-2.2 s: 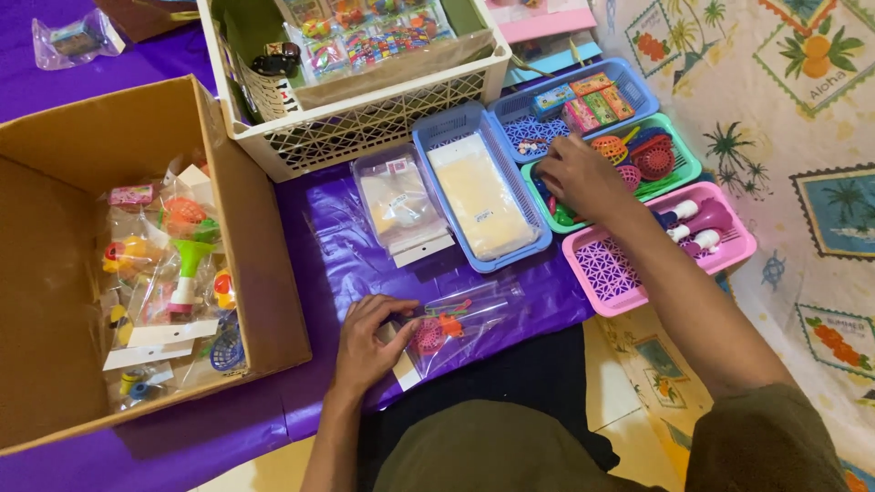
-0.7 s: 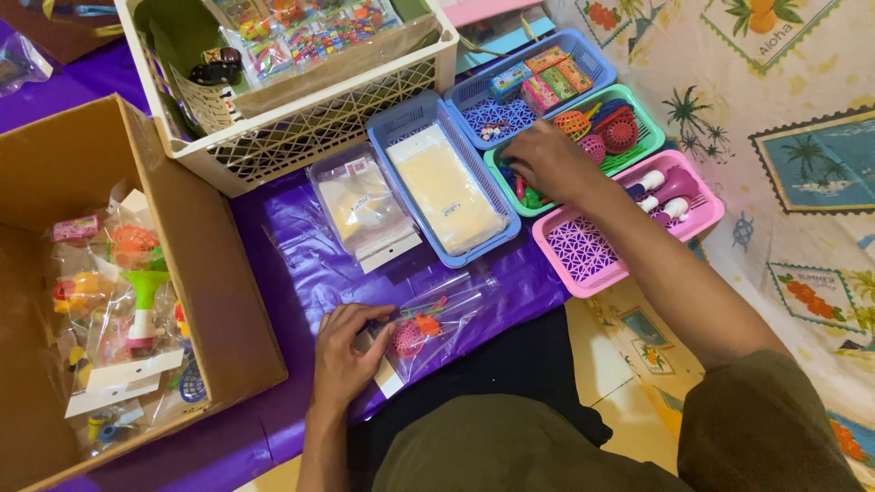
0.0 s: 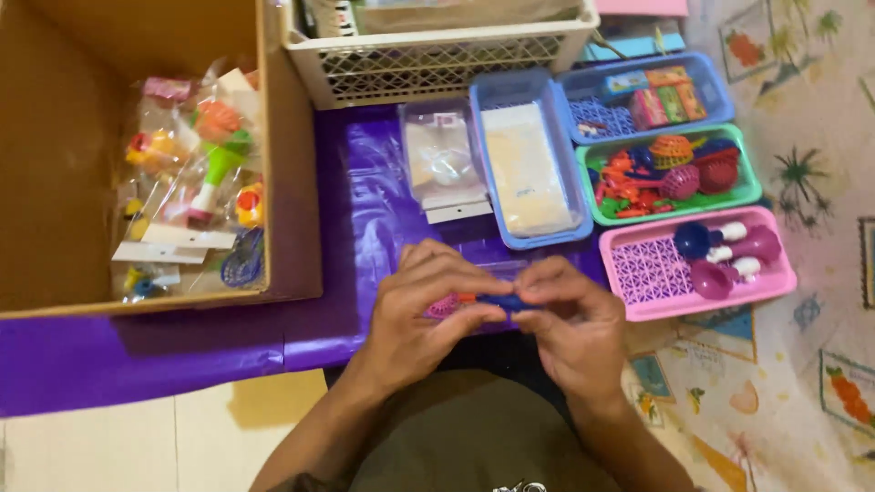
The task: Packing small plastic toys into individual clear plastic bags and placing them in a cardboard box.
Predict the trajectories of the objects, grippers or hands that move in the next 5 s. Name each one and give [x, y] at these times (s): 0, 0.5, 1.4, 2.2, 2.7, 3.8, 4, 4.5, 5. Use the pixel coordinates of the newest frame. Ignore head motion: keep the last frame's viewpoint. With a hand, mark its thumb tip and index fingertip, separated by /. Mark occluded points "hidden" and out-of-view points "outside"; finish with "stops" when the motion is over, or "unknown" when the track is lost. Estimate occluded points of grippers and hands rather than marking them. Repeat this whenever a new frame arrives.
small blue plastic toy: [506, 301] [499, 310] [496, 330] [499, 321] [497, 320] [500, 335] [494, 348] [497, 337] [541, 270]
left hand: [509, 314]/[505, 286] [487, 314]/[483, 311] [483, 323]/[478, 329] [496, 341]/[487, 316] [493, 324]/[488, 305] [503, 343]/[485, 342] [502, 350]/[479, 356] [477, 347]/[471, 342] [455, 275]/[454, 265]
right hand: [512, 311]/[523, 294] [498, 314]/[503, 303] [500, 340]/[505, 320] [502, 321]/[518, 327] [501, 322]/[504, 311] [502, 325]/[499, 329] [500, 334]/[497, 339] [503, 346]/[509, 320] [536, 275]/[538, 263]

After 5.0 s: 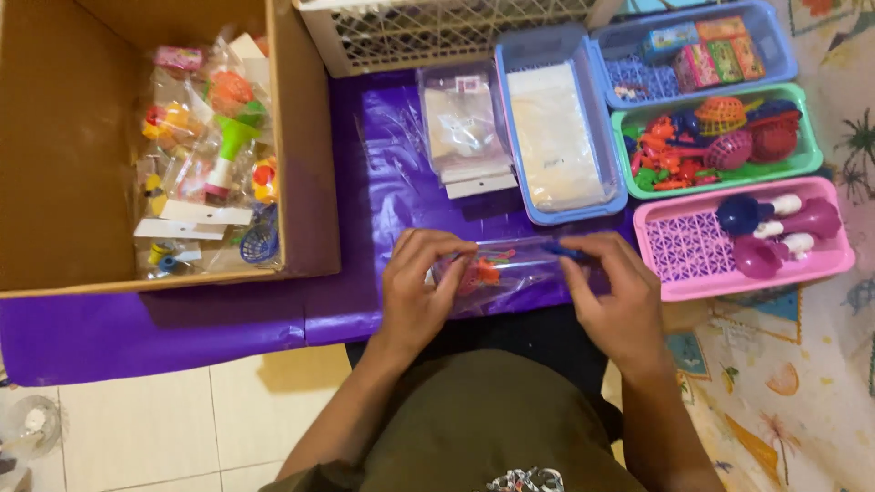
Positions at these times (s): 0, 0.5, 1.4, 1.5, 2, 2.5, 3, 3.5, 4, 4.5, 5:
clear plastic toy bag with white header: [498, 273] [518, 267] [502, 274] [505, 290] [517, 278] [497, 266] [479, 278] [480, 272] [483, 276] [479, 280] [482, 285]
left hand: [475, 257]/[474, 247] [499, 319]/[485, 227] [495, 342]/[481, 225] [489, 352]/[486, 230] [493, 313]/[497, 282] [480, 300]/[476, 270] [473, 288]/[477, 243] [466, 263]/[466, 251] [466, 266]/[467, 256] [462, 271]/[453, 265] [463, 269]/[458, 267]
right hand: [562, 258]/[564, 246] [567, 260]/[558, 248] [539, 296]/[524, 293] [545, 313]/[525, 311] [583, 310]/[611, 252] [530, 271]/[533, 274] [510, 279]/[514, 287] [493, 286]/[505, 265] [513, 271]/[514, 278] [507, 285]/[514, 285] [525, 272]/[518, 276]

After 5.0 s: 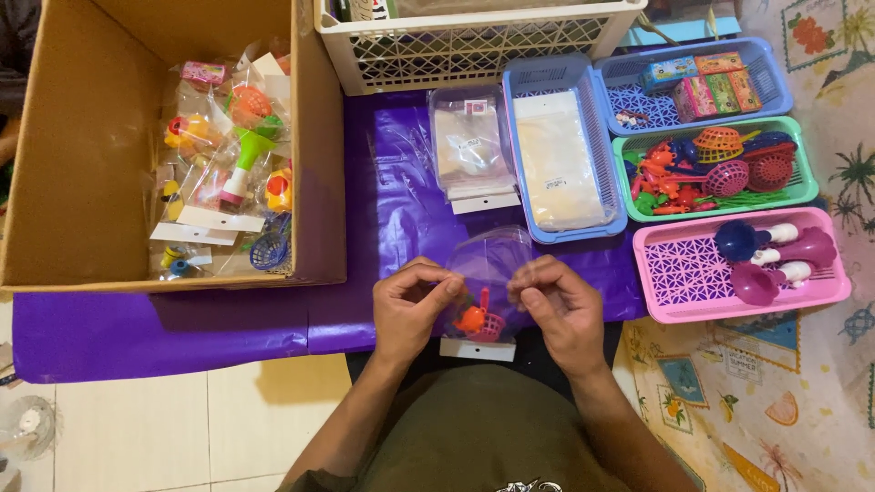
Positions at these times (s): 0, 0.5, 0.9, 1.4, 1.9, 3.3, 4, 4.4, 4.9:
clear plastic toy bag with white header: [483, 297] [488, 293] [493, 290] [483, 298] [469, 301] [468, 277] [453, 323] [460, 315] [467, 308]
left hand: [465, 280]/[460, 279] [461, 277]/[463, 273] [448, 284]/[460, 250] [484, 283]/[475, 274] [472, 281]/[465, 274] [434, 240]/[430, 212] [442, 280]/[442, 271] [443, 280]/[443, 275] [443, 287]/[439, 270]
right hand: [525, 285]/[518, 289] [517, 293]/[517, 290] [517, 288]/[516, 286] [497, 301]/[499, 294] [487, 296]/[490, 288] [481, 260]/[482, 266] [490, 298]/[493, 270] [484, 280]/[484, 279] [491, 271]/[490, 272]

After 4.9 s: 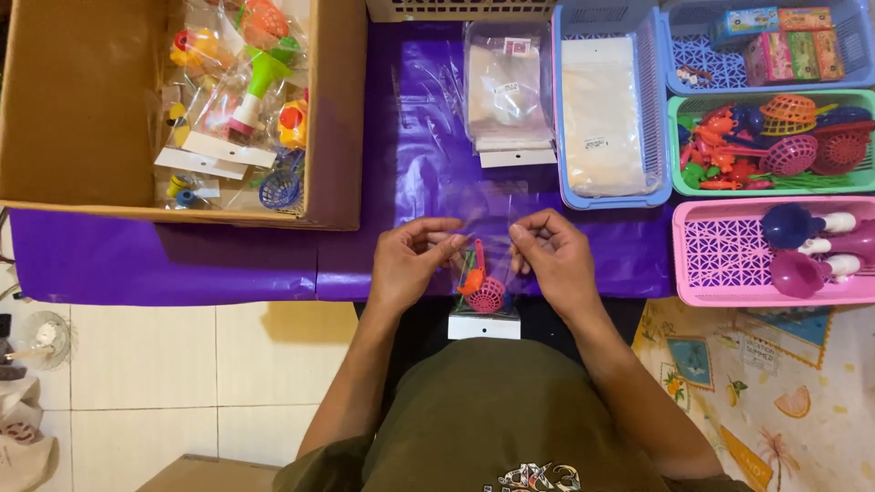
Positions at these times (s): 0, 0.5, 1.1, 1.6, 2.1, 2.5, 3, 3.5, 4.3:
left hand: [463, 243]/[459, 224] [445, 237]/[441, 226] [443, 238]/[468, 225] [432, 251]/[462, 233] [420, 267]/[453, 245] [417, 264]/[450, 242] [419, 259]/[444, 238] stops
right hand: [515, 230]/[514, 231] [504, 230]/[511, 218] [492, 231]/[492, 204] [465, 212]/[461, 207] [435, 209]/[437, 212] [435, 194]/[441, 192] [472, 67]/[471, 67] [419, 95]/[418, 103] [498, 48]/[444, 11]

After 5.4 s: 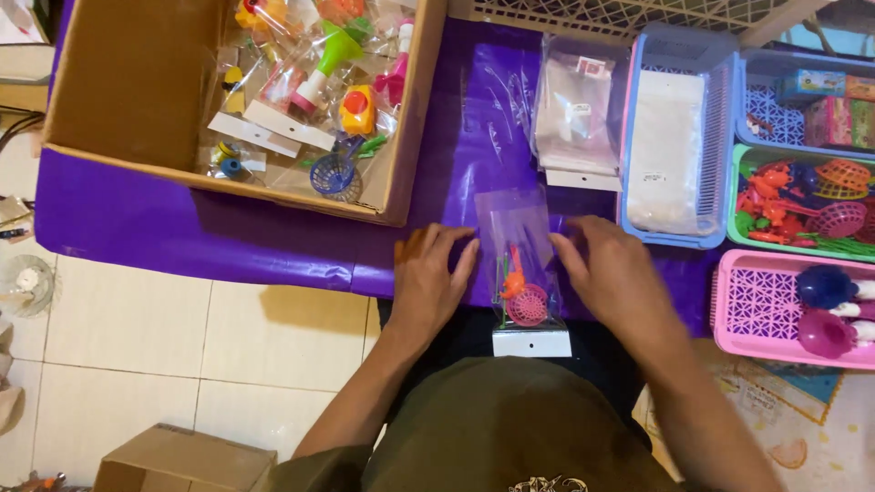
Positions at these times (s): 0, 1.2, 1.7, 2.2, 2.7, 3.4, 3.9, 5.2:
clear plastic toy bag with white header: [521, 275] [537, 293] [548, 292] [548, 293] [551, 293] [552, 293] [537, 304] [564, 302]
left hand: [476, 245]/[472, 230] [539, 255]/[544, 237] [529, 252]/[538, 232] [515, 245]/[532, 240] [521, 250]/[528, 248] [528, 250]/[532, 226] [536, 265]/[545, 242] [552, 278]/[563, 270]
right hand: [553, 238]/[563, 230] [583, 244]/[583, 236] [578, 247]/[576, 235] [589, 247]/[580, 247] [586, 247]/[576, 250] [583, 247]/[616, 235] [537, 281]/[553, 227] [587, 274]/[591, 265]

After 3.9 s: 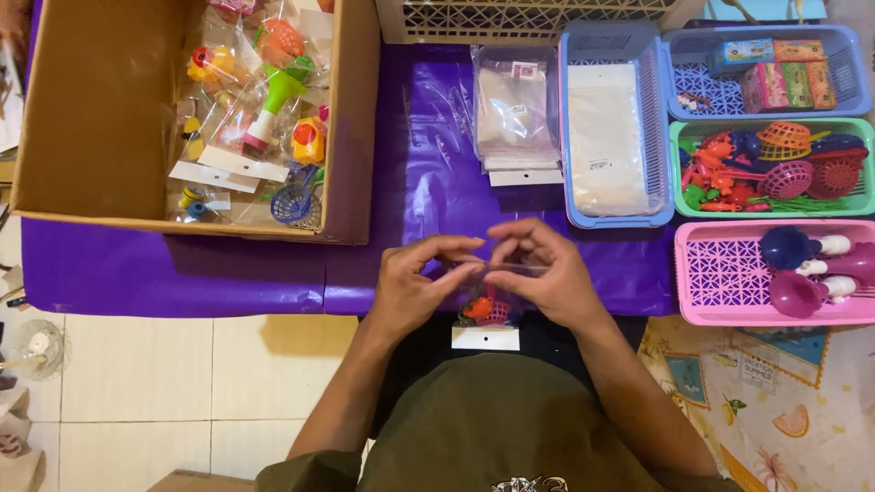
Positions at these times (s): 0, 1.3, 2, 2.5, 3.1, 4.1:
clear plastic toy bag with white header: [487, 301] [510, 295] [510, 287] [508, 254] [456, 204] [270, 173]
left hand: [479, 264]/[481, 240] [495, 274]/[503, 265] [493, 248]/[493, 218] [494, 280]/[486, 264] [284, 272]/[239, 243] [270, 234]/[237, 217]
right hand: [488, 279]/[497, 226] [530, 266]/[533, 257] [507, 295]/[501, 272] [502, 276]/[510, 240] [467, 226]/[472, 188] [302, 182]/[271, 140]

